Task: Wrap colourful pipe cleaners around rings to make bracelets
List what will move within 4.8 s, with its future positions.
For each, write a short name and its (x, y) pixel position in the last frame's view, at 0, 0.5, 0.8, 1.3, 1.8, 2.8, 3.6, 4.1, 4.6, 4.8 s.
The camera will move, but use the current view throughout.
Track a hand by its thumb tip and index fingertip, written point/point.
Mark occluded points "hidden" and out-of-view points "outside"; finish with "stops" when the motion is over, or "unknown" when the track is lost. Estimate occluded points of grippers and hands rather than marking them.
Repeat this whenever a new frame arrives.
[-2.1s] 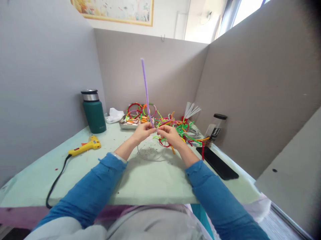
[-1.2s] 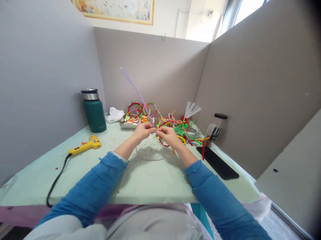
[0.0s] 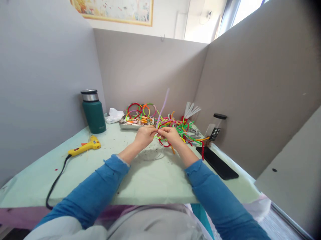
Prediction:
purple pipe cleaner: (162, 109) (164, 118) (169, 120) (184, 117) (196, 121) (183, 117) (158, 115) (159, 119) (167, 123) (166, 124)
left hand: (157, 132)/(160, 134) (158, 129)/(158, 128) (158, 128)/(158, 127) (158, 129)/(158, 128) (158, 128)/(157, 127) (161, 137)/(160, 138) (158, 129)/(155, 133) (158, 130)/(154, 131) (158, 131)/(159, 128) (158, 130)/(158, 128)
right hand: (158, 131)/(157, 133) (161, 125)/(156, 133) (163, 125)/(162, 127) (158, 129)/(160, 129) (160, 129)/(160, 130) (161, 130)/(161, 131) (159, 130)/(158, 133) (157, 132)/(157, 134) (159, 129)/(160, 132) (161, 126)/(158, 132)

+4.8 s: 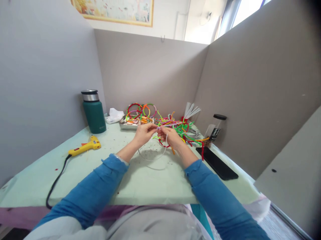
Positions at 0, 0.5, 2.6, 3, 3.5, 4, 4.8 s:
purple pipe cleaner: (166, 125) (162, 127) (161, 100) (142, 109) (142, 105) (151, 100) (152, 127)
thin white plastic ring: (152, 148) (153, 148) (148, 131) (138, 138) (145, 129) (155, 127) (145, 159)
left hand: (158, 130)/(158, 128) (158, 129)/(158, 128) (157, 126)/(155, 128) (148, 125)/(147, 130) (150, 119)/(149, 122) (162, 120)/(158, 122) (156, 139)/(152, 146)
right hand: (161, 126)/(158, 132) (160, 127)/(158, 130) (156, 119)/(158, 122) (143, 119)/(146, 118) (145, 116)/(146, 118) (158, 115)/(158, 117) (152, 132)/(154, 137)

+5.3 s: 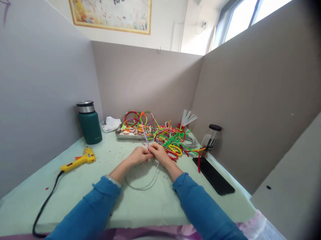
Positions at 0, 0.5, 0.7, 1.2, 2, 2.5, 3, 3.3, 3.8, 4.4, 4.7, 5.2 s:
purple pipe cleaner: (145, 133) (143, 135) (143, 137) (141, 136) (146, 139) (145, 141) (150, 139) (150, 140) (153, 133) (154, 136) (153, 136) (165, 141)
thin white plastic ring: (142, 173) (142, 173) (142, 173) (142, 173) (143, 172) (143, 172) (143, 172) (144, 173) (146, 168) (147, 164) (148, 164) (144, 164)
left hand: (153, 156)/(149, 161) (154, 157)/(148, 162) (154, 157)/(148, 162) (153, 157)/(148, 162) (154, 154)/(150, 160) (154, 154)/(150, 161) (154, 153)/(151, 159) (154, 154)/(150, 160) (153, 149)/(153, 153) (153, 148)/(154, 147) (153, 146)/(153, 147) (147, 142)/(146, 145)
right hand: (148, 148)/(150, 151) (148, 149)/(149, 153) (148, 149)/(149, 153) (147, 149)/(149, 153) (148, 147)/(150, 152) (149, 147)/(150, 152) (150, 146)/(151, 150) (150, 146)/(152, 150) (152, 144)/(153, 147) (153, 143)/(153, 146) (152, 143)/(153, 146) (150, 144)/(150, 148)

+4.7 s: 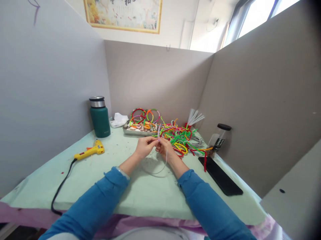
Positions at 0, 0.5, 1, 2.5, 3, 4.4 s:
purple pipe cleaner: (159, 132) (171, 137) (176, 137) (170, 128) (145, 124) (144, 127)
left hand: (158, 141)/(159, 142) (153, 137)/(152, 140) (154, 141)/(151, 146) (156, 144)/(153, 148) (155, 148)/(153, 152) (154, 147)/(152, 153)
right hand: (158, 138)/(158, 142) (156, 139)/(156, 144) (154, 142)/(155, 145) (154, 145)/(154, 146) stops

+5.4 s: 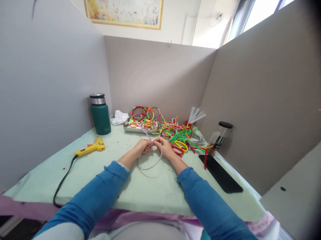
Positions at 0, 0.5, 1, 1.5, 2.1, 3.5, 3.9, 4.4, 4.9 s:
purple pipe cleaner: (146, 134) (146, 134) (146, 133) (146, 131) (146, 131) (158, 130) (173, 129) (175, 132) (175, 134)
thin white plastic ring: (149, 157) (149, 157) (149, 157) (149, 156) (149, 156) (150, 157) (150, 157) (147, 152) (146, 150)
right hand: (155, 142)/(153, 143) (154, 142)/(153, 143) (154, 143)/(154, 144) (154, 142)/(154, 144) (154, 141)/(155, 143) (157, 137)/(157, 144) (158, 137)/(159, 142) (156, 139)/(156, 140) (155, 141)/(154, 142)

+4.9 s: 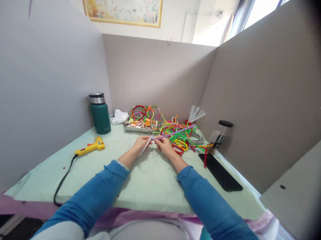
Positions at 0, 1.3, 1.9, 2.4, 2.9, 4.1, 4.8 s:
purple pipe cleaner: (175, 133) (159, 121) (141, 123) (141, 125) (145, 132) (149, 130) (150, 132)
thin white plastic ring: (146, 149) (148, 156) stops
left hand: (155, 137)/(153, 142) (157, 145)/(154, 150) (155, 142)/(152, 146) stops

